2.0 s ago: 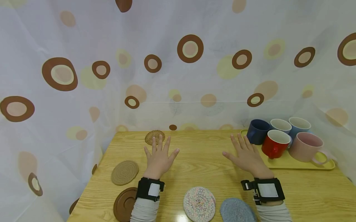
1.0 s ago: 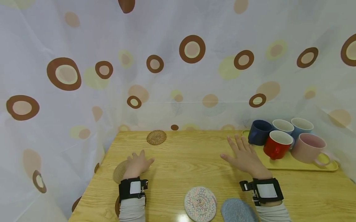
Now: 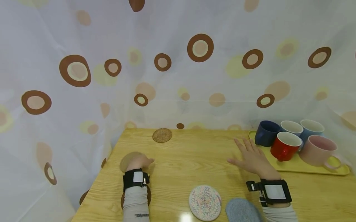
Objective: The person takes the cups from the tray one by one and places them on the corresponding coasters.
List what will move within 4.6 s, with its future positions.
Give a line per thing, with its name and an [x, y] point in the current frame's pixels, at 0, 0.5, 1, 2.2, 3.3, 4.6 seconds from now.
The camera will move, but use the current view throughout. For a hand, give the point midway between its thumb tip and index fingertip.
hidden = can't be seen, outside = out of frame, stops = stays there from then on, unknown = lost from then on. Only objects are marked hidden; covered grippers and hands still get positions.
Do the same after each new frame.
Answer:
tan round coaster: [133, 162] [132, 153] [131, 147] stops
woven rattan coaster: [162, 135] [162, 135] [162, 135] [162, 136] [161, 146] [160, 146]
left hand: [155, 160] [153, 153] [149, 145] [175, 139] [174, 151] unknown
right hand: [233, 148] [234, 149] [235, 148] [238, 148] [235, 149] [203, 209]

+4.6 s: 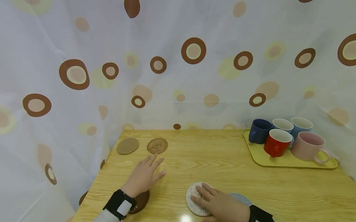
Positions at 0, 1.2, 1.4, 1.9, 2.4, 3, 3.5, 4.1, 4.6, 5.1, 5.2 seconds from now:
dark brown wooden coaster: [135, 198] [135, 198] [135, 198] [135, 198] [135, 198] [135, 195] [148, 184] [170, 164] [178, 153] [182, 146] [182, 146]
white speckled coaster: [201, 199] [211, 159] [211, 155] [210, 147] stops
right hand: [199, 205] [206, 163] [207, 158] [206, 149] [206, 147] [214, 150] [227, 159] [236, 166] [242, 173] [242, 179] [241, 181]

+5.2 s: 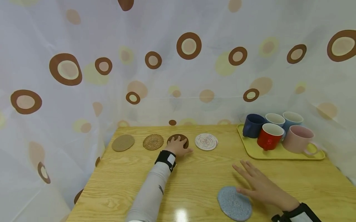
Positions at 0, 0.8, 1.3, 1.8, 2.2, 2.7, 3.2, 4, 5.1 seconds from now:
light blue coaster: [235, 204] [235, 204] [234, 203] [234, 198] [233, 185] [232, 165] [230, 152] [229, 144] [228, 143]
left hand: [194, 142] [193, 141] [180, 149] [175, 159] [173, 161] [173, 162] unknown
right hand: [236, 174] [226, 193] [223, 208] [224, 205] [224, 190] [223, 168] [221, 154] [219, 145] [212, 144]

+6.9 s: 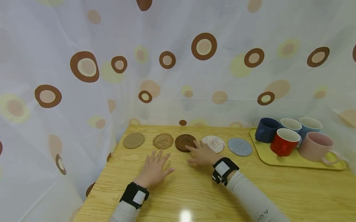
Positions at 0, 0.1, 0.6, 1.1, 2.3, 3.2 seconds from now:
right hand: [190, 152] [193, 151] [209, 155] [231, 156] [285, 148] [346, 149]

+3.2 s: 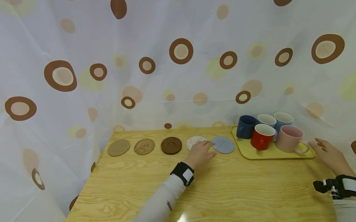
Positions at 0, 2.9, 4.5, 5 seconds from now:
yellow tray: [273, 146] [280, 159] [282, 185] [262, 189]
navy blue mug: [247, 126] [252, 139] [249, 162] [231, 164]
red mug: [263, 137] [271, 152] [272, 179] [252, 181]
pink mug: [289, 139] [301, 154] [308, 180] [286, 184]
light blue mug: [266, 123] [273, 135] [273, 157] [254, 160]
light blue mug: [282, 122] [291, 134] [293, 154] [275, 157]
left hand: [218, 147] [250, 170] [249, 204] [226, 206]
right hand: [314, 139] [324, 171] unknown

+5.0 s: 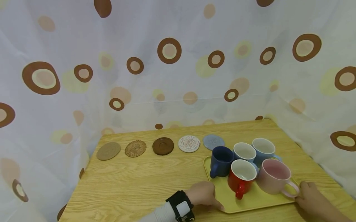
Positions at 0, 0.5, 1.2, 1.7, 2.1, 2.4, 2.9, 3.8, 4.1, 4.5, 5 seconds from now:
yellow tray: [251, 183] [231, 185] [201, 188] [193, 188] stops
navy blue mug: [222, 161] [202, 164] [173, 166] [165, 167] [164, 167] [164, 167] [164, 167] [115, 139] [103, 139] [104, 144] [104, 144]
red mug: [242, 176] [220, 179] [188, 183] [178, 184] stops
pink mug: [273, 176] [251, 179] [219, 183] [210, 184] stops
light blue mug: [243, 156] [224, 159] [195, 162] [187, 163] stops
light blue mug: [263, 152] [243, 154] [215, 157] [207, 158] stops
left hand: [219, 202] [197, 204] [165, 208] [156, 208] [156, 190] [158, 172] [161, 171] [117, 145] [107, 141] [108, 146] [109, 147]
right hand: [298, 191] [275, 192] [244, 198] [235, 199] [236, 193] [233, 184] [231, 180] stops

